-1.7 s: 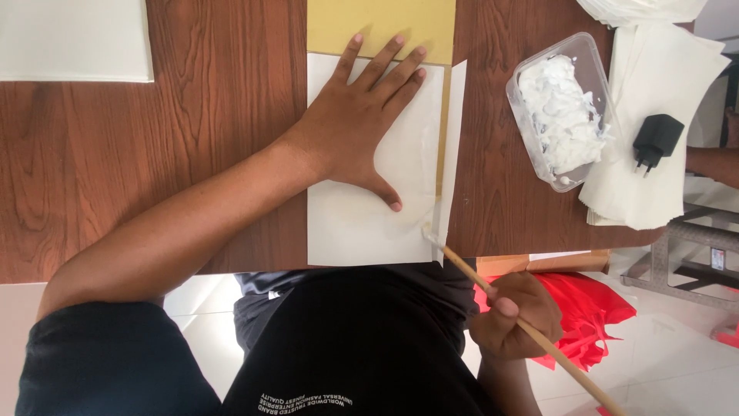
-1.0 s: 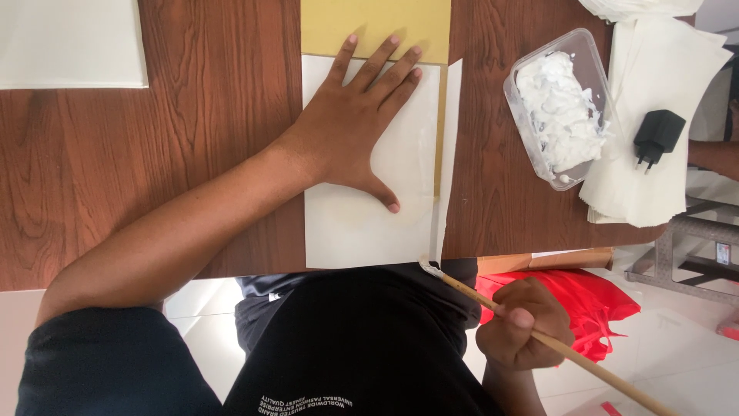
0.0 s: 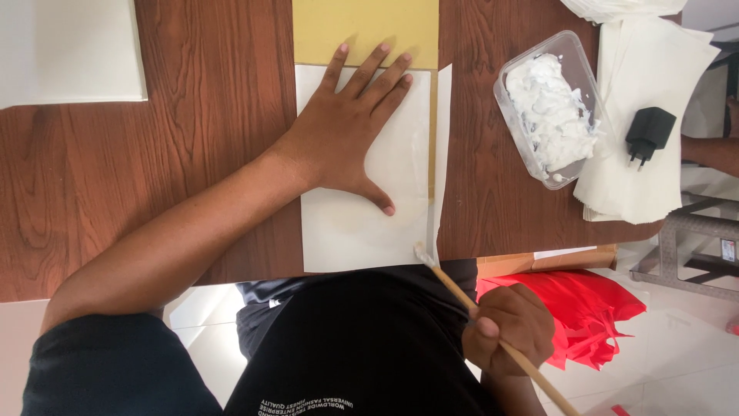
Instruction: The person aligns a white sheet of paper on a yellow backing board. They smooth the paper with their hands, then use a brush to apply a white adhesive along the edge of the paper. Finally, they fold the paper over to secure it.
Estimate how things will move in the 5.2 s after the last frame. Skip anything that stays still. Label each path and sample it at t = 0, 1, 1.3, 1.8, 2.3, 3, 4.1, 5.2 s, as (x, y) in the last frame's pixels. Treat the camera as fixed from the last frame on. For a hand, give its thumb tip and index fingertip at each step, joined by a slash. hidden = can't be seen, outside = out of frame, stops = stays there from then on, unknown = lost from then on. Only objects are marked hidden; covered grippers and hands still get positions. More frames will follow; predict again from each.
wooden glue brush: (502, 340) (499, 322) (486, 325) (491, 344) (594, 316) (595, 259) outside (593, 40)
left hand: (392, 220)/(410, 76) (392, 220)/(409, 77) (392, 220)/(409, 77) (392, 220)/(410, 75) (426, 147)/(412, 79) (440, 153)/(444, 117) (426, 75)/(423, 60) (362, 156)/(374, 105)
right hand: (491, 317)/(490, 327) (500, 330)/(499, 323) (481, 320)/(479, 317) (496, 347)/(499, 351) (626, 365)/(606, 315) (547, 202)/(554, 199) (684, 91)/(675, 108) (479, 158)/(478, 160)

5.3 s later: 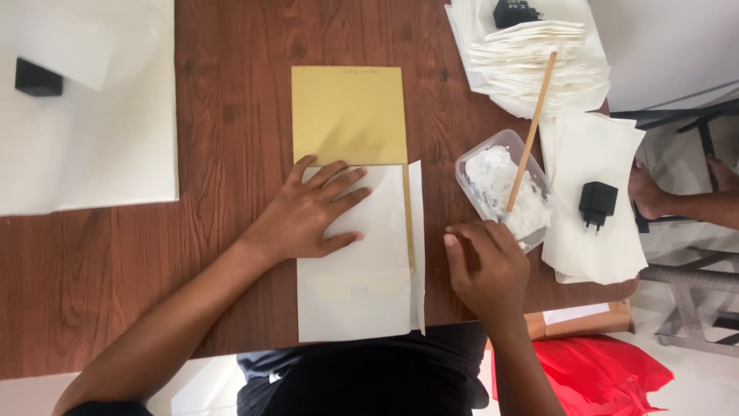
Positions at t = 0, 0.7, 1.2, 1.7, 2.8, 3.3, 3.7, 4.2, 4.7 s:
left hand: (358, 235)/(366, 194) (380, 227)/(381, 184) (380, 229)/(383, 185) (381, 229)/(382, 186) (380, 227)/(383, 183) (382, 228)/(384, 183) (382, 228)/(383, 181) (383, 227)/(389, 176) (381, 227)/(389, 179)
right hand: (446, 232)/(451, 233) (408, 196)/(409, 199) (401, 190)/(405, 198) (400, 190)/(403, 198) (409, 195)/(398, 195) (415, 205)/(399, 188) (414, 208)/(401, 195) (413, 213)/(403, 203) (410, 219)/(403, 206)

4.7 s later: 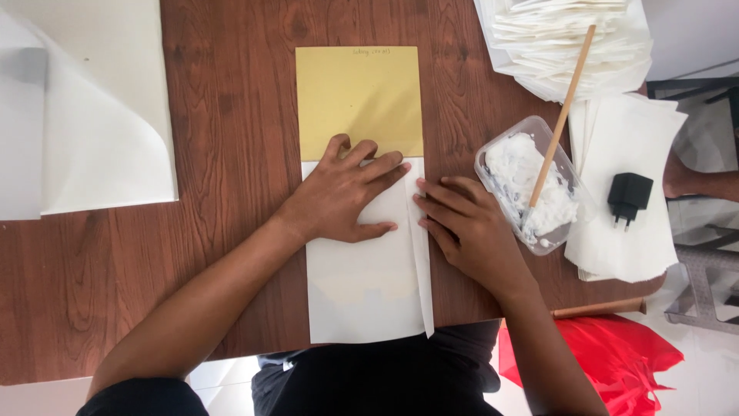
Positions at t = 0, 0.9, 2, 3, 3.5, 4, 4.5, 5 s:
right hand: (423, 217)/(415, 204) (429, 282)/(403, 253) (415, 345)/(404, 294) (441, 341)/(420, 324) (419, 320)/(417, 266) (427, 362)/(410, 317) (438, 385)/(413, 354) (428, 354)/(415, 312)

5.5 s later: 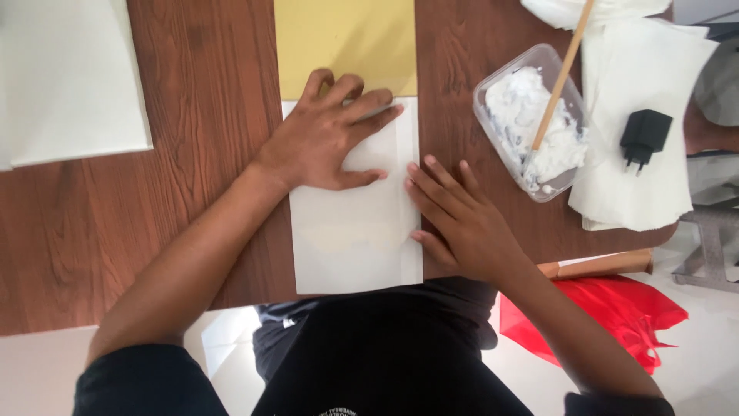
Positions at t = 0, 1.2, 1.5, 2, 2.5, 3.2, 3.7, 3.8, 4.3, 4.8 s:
white folded paper sheet: (354, 199) (354, 199) (354, 199) (358, 192) (354, 192) (356, 192) (349, 186) (348, 185) (345, 180) (335, 173)
yellow backing board: (346, 42) (346, 42) (346, 42) (346, 42) (346, 42) (346, 42) (346, 42) (346, 42) (330, 32) (295, 24)
left hand: (386, 174)/(397, 106) (380, 169)/(390, 116) (382, 167)/(389, 120) (347, 290)/(357, 248) (329, 275)/(342, 250) (315, 255)/(349, 236) (307, 234)/(352, 198) (306, 232)/(351, 191) (316, 219)/(342, 155) (312, 195)/(337, 168)
right hand: (411, 232)/(407, 184) (402, 263)/(404, 230) (392, 294)/(397, 245) (407, 271)/(395, 267) (400, 269)/(385, 253) (394, 261)/(386, 250) (391, 238)/(375, 219) (395, 237)/(372, 217) (383, 213)/(358, 193) (367, 186)/(353, 155)

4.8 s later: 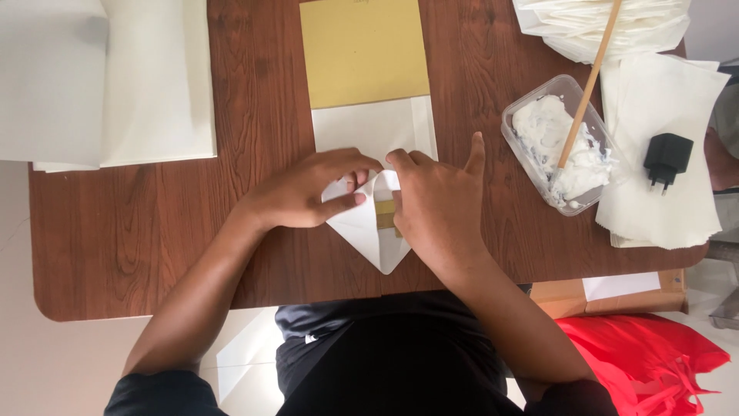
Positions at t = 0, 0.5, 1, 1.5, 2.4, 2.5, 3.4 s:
white folded paper sheet: (376, 183) (376, 176) (373, 173) (373, 171) (375, 172) (376, 171) (379, 163)
yellow backing board: (364, 50) (354, 44) (350, 42) (343, 43) (343, 38) (343, 38) (349, 35)
left hand: (361, 196)/(384, 174) (366, 184)/(370, 176) (363, 178)/(360, 182) (359, 176)/(357, 176) (373, 151)/(376, 149) (372, 148)/(378, 149) (372, 142)/(372, 147)
right hand: (407, 194)/(396, 165) (401, 186)/(395, 159) (397, 178)/(397, 169) (394, 166)/(395, 160) (387, 159)/(385, 156) (386, 157)/(386, 157) (384, 146)/(397, 158)

